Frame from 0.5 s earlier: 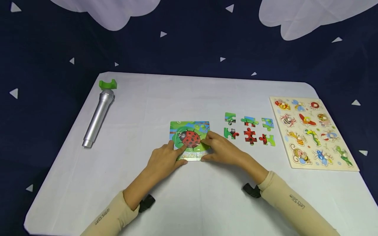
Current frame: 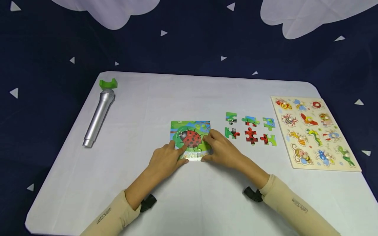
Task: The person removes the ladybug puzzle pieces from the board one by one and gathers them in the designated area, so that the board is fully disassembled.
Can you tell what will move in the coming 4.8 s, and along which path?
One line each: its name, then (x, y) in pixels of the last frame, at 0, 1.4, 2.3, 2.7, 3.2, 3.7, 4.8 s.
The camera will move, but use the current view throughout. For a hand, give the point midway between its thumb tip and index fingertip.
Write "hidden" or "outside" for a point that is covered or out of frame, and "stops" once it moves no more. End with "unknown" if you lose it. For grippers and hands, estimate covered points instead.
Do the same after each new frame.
light green corner jigsaw piece: (205, 151) (261, 157) (271, 157) (271, 158) stops
left hand: (188, 154) (187, 154) (186, 154) (180, 152) stops
right hand: (203, 150) (259, 157) (260, 155) (224, 149) (193, 152) (195, 152) (197, 153)

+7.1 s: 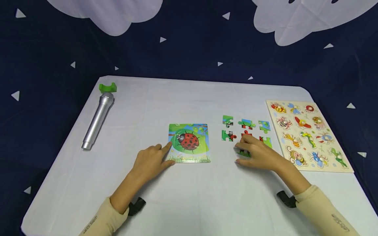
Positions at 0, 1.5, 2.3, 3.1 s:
corner jigsaw piece with dark green leaf: (175, 155) (176, 154) (181, 151) (214, 151)
right hand: (237, 155) (177, 151) (183, 150) (218, 152)

